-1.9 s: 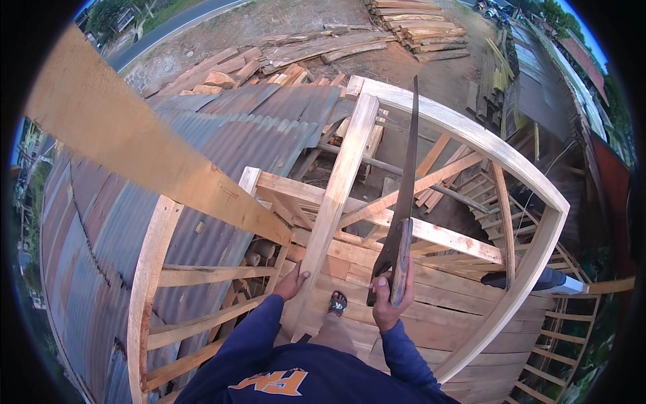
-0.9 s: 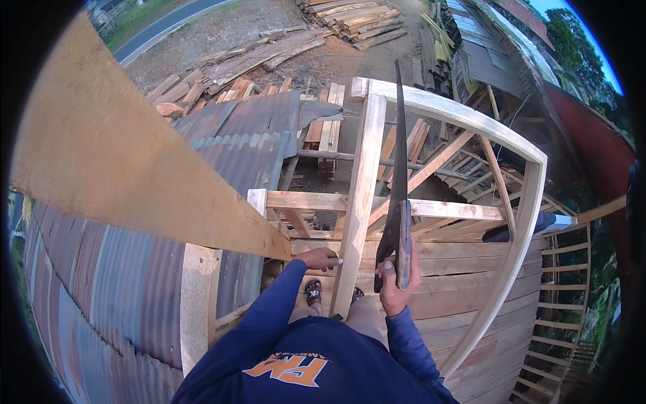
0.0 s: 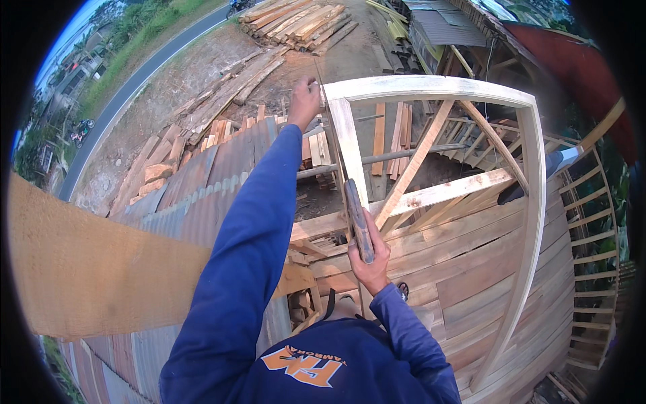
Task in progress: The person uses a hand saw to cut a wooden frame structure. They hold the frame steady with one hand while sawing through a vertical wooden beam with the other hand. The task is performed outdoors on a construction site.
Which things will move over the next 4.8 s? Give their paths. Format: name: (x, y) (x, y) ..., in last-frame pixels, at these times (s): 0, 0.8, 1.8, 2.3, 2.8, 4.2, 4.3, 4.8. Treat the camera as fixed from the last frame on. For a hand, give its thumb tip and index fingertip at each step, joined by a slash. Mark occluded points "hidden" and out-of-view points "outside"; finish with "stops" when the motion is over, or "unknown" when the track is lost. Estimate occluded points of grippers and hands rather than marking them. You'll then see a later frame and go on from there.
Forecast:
hand saw with wooden handle: (344, 182) (344, 180) (433, 178) (514, 218) (524, 245) (520, 227) (511, 218) (413, 197)
left hand: (316, 82)/(314, 79) (315, 86)/(312, 88) (303, 86)/(299, 92) (439, 55)/(440, 46) (513, 95)/(523, 89) (368, 90)/(370, 72) (324, 83)/(319, 68) (313, 96)/(308, 88)
right hand: (355, 243)/(368, 207) (348, 245)/(365, 208) (429, 254)/(449, 219) (511, 265)/(513, 249) (521, 284)/(512, 277) (509, 285)/(509, 267) (500, 285)/(500, 264) (417, 282)/(424, 247)

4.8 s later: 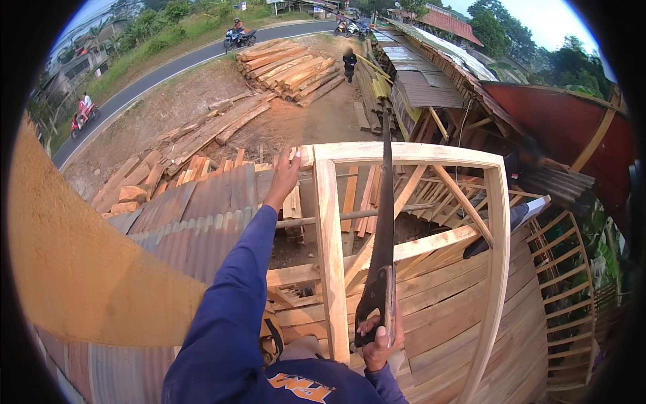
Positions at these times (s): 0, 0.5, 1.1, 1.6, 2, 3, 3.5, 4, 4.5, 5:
hand saw with wooden handle: (382, 252) (338, 241) (322, 241) (319, 241) (322, 234) (321, 225) (319, 213) (315, 208) (317, 193) (310, 172)
left hand: (297, 154)/(293, 145) (296, 145)/(293, 146) (301, 142)/(295, 143) stops
right hand: (385, 326)/(391, 296) (342, 304)/(353, 278) (322, 294)/(340, 264) (320, 295)/(338, 265) (327, 289)/(343, 262) (319, 279)/(336, 251) (321, 264)/(337, 236) (315, 257)/(333, 231) (321, 240)/(333, 217) (314, 212)/(323, 191)

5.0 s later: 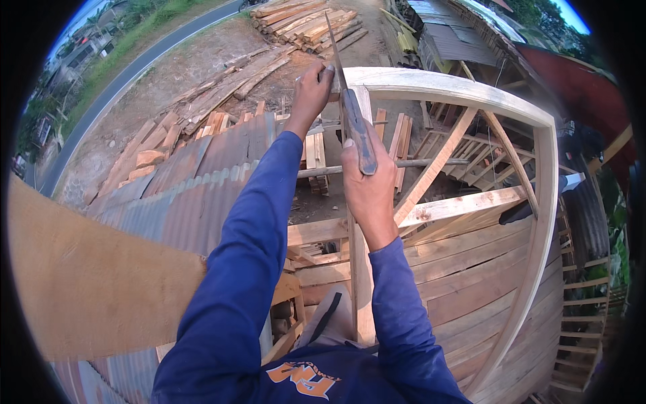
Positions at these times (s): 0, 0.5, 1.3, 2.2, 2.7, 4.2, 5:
hand saw with wooden handle: (345, 93) (343, 62) (364, 160) (347, 101) (341, 92) (344, 99) (359, 150)
left hand: (333, 68)/(326, 72) (336, 69)/(328, 77) (402, 258)/(395, 248) (395, 191)/(388, 180) (375, 179)/(375, 166) (380, 178)/(381, 165) (391, 255)/(393, 244)
right hand: (350, 146)/(363, 120) (346, 108)/(354, 89) (349, 249)/(373, 214) (350, 188)/(363, 165) (331, 172)/(346, 145) (342, 179)/(356, 156) (353, 243)/(365, 221)

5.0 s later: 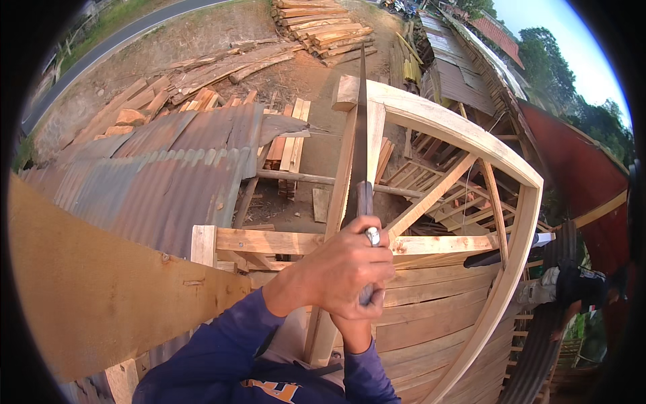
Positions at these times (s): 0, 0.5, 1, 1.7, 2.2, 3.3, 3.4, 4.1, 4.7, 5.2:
hand saw with wooden handle: (362, 172) (354, 142) (362, 115) (353, 213) (358, 202) (366, 179) (367, 153) (370, 94) (367, 128) (370, 138)
left hand: (373, 289)/(378, 279) (367, 252)/(370, 239) (378, 211)/(382, 196) (365, 330)/(369, 319) (358, 310)/(366, 301) (388, 274)/(384, 264) (389, 264)/(385, 257) (391, 184)/(392, 168) (385, 233)/(387, 221) (396, 240)/(402, 208)
right hand: (331, 268)/(347, 247) (328, 233)/(345, 212) (331, 201)/(352, 178) (320, 307)/(340, 277) (322, 273)/(334, 252) (341, 236)/(364, 212) (342, 216)/(364, 193) (345, 165)/(363, 148) (336, 216)/(355, 190) (342, 221)/(381, 184)

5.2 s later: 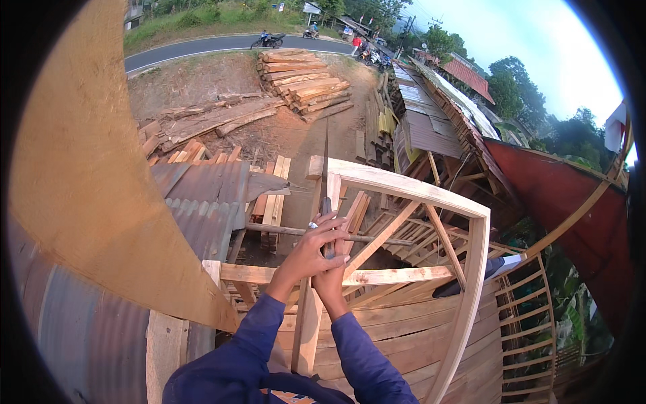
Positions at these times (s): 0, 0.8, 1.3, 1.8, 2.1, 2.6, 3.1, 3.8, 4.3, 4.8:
hand saw with wooden handle: (326, 197) (327, 193) (330, 188) (334, 205) (328, 197) (329, 177) (328, 174) (333, 174) (331, 156) (320, 213)
left hand: (346, 260)/(348, 240) (339, 263)/(333, 226) (352, 251)/(355, 220) (362, 255)/(360, 251) (349, 232)/(341, 242) (340, 186)/(344, 211) (341, 189)/(342, 212) (338, 182)/(333, 204) (351, 168)/(342, 189) (346, 244)/(331, 256)
right hand: (311, 251)/(335, 226) (311, 240)/(333, 220) (319, 230)/(336, 209) (328, 260)/(340, 242) (322, 258)/(334, 239) (322, 230)/(333, 212) (324, 229)/(334, 213) (313, 222)/(323, 208) (322, 202)/(332, 191) (297, 283)/(317, 256)

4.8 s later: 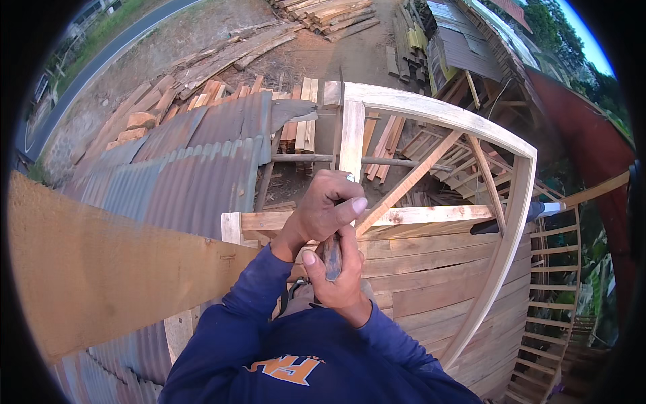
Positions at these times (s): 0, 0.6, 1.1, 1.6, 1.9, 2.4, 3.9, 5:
hand saw with wooden handle: (336, 162) (347, 130) (342, 125) (346, 140) (340, 150) (342, 134) (347, 110) (348, 171)
left hand: (370, 206)/(352, 216) (388, 168)/(369, 175) (379, 163)/(361, 174) (380, 182)/(362, 190) (380, 195)/(359, 202) (374, 170)/(356, 181) (344, 134)/(338, 155) (370, 213)/(351, 220)
right hand: (311, 252)/(336, 214) (346, 202)/(350, 188) (340, 203)/(349, 181) (338, 219)/(350, 194) (338, 231)/(347, 206) (332, 210)/(342, 186) (315, 188)/(333, 162) (318, 252)/(335, 222)

